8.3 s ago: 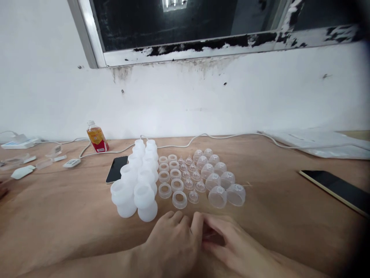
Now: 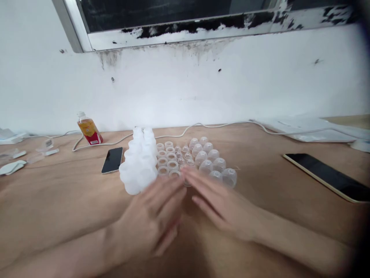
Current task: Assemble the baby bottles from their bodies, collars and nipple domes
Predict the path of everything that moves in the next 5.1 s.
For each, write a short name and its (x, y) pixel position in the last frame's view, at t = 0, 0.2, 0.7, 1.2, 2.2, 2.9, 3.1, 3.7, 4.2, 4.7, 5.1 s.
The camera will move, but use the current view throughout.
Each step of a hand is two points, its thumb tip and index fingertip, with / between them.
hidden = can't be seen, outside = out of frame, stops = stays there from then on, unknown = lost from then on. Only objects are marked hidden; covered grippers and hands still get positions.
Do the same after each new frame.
clear screw collar: (175, 175) (175, 175) (175, 175) (175, 175) (188, 171) (187, 182) (188, 183) (189, 186) (188, 185) (189, 188) (188, 190)
clear silicone nipple: (187, 182) (187, 182) (187, 182) (187, 182) (209, 171) (200, 178) (198, 180) (191, 186) (190, 185) (189, 188) (188, 190)
left hand: (180, 214)/(189, 188) (174, 238)/(185, 205) (169, 232)/(182, 202) (168, 232)/(183, 204) (189, 180)/(187, 161) (191, 191)/(187, 174) (192, 191)/(186, 175) (196, 197)/(191, 178) (193, 193)/(190, 176) (188, 187)/(190, 180) (190, 190)/(187, 181)
right hand: (198, 198)/(181, 173) (196, 223)/(182, 199) (197, 223)/(181, 199) (196, 223)/(181, 201) (214, 171)/(206, 165) (197, 182)/(188, 174) (199, 181)/(189, 163) (193, 189)/(186, 185) (195, 190)/(183, 182) (190, 189)/(183, 179) (193, 185)/(184, 182)

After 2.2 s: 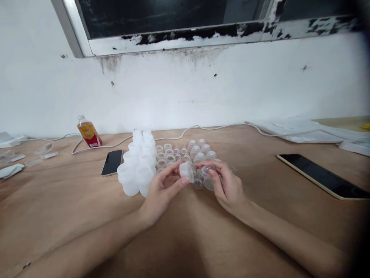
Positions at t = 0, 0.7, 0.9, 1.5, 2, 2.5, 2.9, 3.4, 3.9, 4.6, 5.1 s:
clear screw collar: (187, 171) (186, 182) (187, 183) (188, 186) (187, 185) (187, 188) (186, 190) (186, 192) (187, 194) (188, 189) (189, 191)
clear silicone nipple: (206, 171) (198, 178) (196, 180) (190, 186) (189, 185) (187, 188) (186, 190) (186, 192) (186, 194) (188, 190) (189, 193)
left hand: (188, 180)/(186, 162) (190, 190)/(186, 174) (191, 191)/(185, 176) (194, 197)/(190, 179) (192, 192)/(189, 177) (187, 187)/(189, 180) (189, 190)/(186, 181) (188, 189)/(182, 187) (187, 188)/(182, 187) (188, 190)/(180, 188) (191, 195)/(181, 194)
right hand: (212, 171)/(204, 166) (196, 182)/(187, 175) (198, 181)/(187, 164) (192, 189)/(185, 185) (194, 190)/(182, 182) (189, 189)/(182, 179) (191, 185)/(183, 182) (191, 188)/(187, 189) (189, 188)/(189, 192) (190, 188)/(186, 186) (192, 189)/(183, 185)

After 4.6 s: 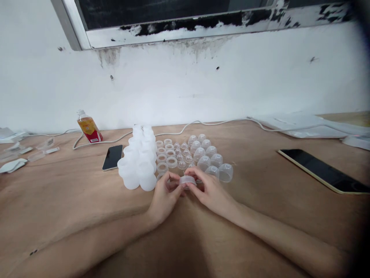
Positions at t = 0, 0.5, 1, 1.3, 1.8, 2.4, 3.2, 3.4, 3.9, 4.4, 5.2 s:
clear screw collar: (188, 182) (189, 185) (186, 183) (187, 183) (186, 181) (187, 180) (190, 183) (190, 183) (188, 186) (187, 184) (189, 172)
clear silicone nipple: (188, 184) (189, 186) (186, 184) (187, 185) (186, 182) (187, 181) (190, 184) (190, 184) (188, 186) (187, 184) (190, 171)
left hand: (187, 183)/(180, 182) (190, 189)/(180, 188) (188, 186)/(177, 185) (189, 188)/(178, 186) (189, 183)/(181, 185) (184, 181)/(182, 183) (189, 186)/(185, 186) (191, 187)/(185, 187) (188, 185)/(182, 184) (184, 180)/(182, 183) (142, 176)/(144, 164)
right hand: (190, 182)/(186, 180) (192, 183)/(183, 179) (188, 184)/(182, 181) (189, 184)/(182, 179) (191, 180)/(181, 174) (189, 179)/(181, 172) (186, 182)/(182, 182) (184, 182)/(181, 182) (188, 174)/(182, 174) (189, 173)/(184, 176) (195, 171)/(189, 159)

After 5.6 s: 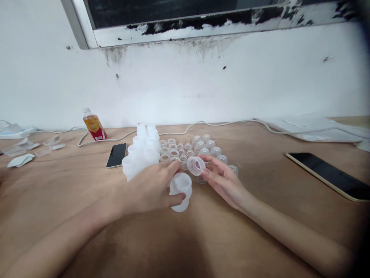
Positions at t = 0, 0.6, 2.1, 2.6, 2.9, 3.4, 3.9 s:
white baby bottle body: (180, 192) (181, 168) (182, 177) (185, 178) (182, 181) (184, 173) (174, 166)
clear screw collar: (195, 165) (203, 160) (201, 173) (203, 174) (203, 176) (200, 166) (186, 153)
clear silicone nipple: (197, 164) (204, 160) (208, 172) (211, 174) (211, 175) (208, 163) (191, 147)
left hand: (180, 194)/(183, 176) (188, 179)/(179, 160) (189, 188)/(188, 165) (192, 191)/(191, 168) (193, 187)/(194, 176) (190, 182)/(186, 162) (183, 163)/(179, 162)
right hand: (201, 169)/(198, 158) (205, 167)/(203, 149) (204, 170)/(195, 167) (204, 168)/(198, 171) (202, 183)/(196, 168) (212, 170)/(208, 152) unknown

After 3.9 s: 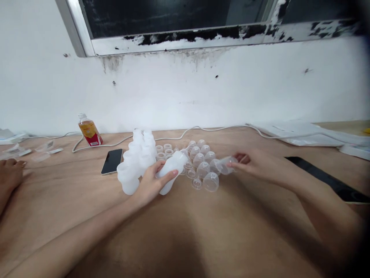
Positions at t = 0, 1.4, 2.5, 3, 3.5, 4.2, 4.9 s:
white baby bottle body: (170, 171) (171, 183) (178, 189) (225, 142) (223, 141) (220, 140) (220, 140)
clear screw collar: (181, 158) (191, 170) (199, 169) (229, 131) (227, 131) (223, 131) (223, 131)
clear silicone nipple: (186, 153) (200, 167) (207, 162) (231, 125) (229, 125) (226, 126) (226, 126)
clear dome cap: hidden (201, 167) (208, 162) (231, 125) (229, 125) (226, 126) (226, 126)
left hand: (178, 169)/(175, 168) (181, 178)/(183, 183) (184, 175)/(196, 184) (198, 218)/(197, 207) (181, 201)/(185, 193) (176, 233)/(183, 199) (176, 232)/(182, 199)

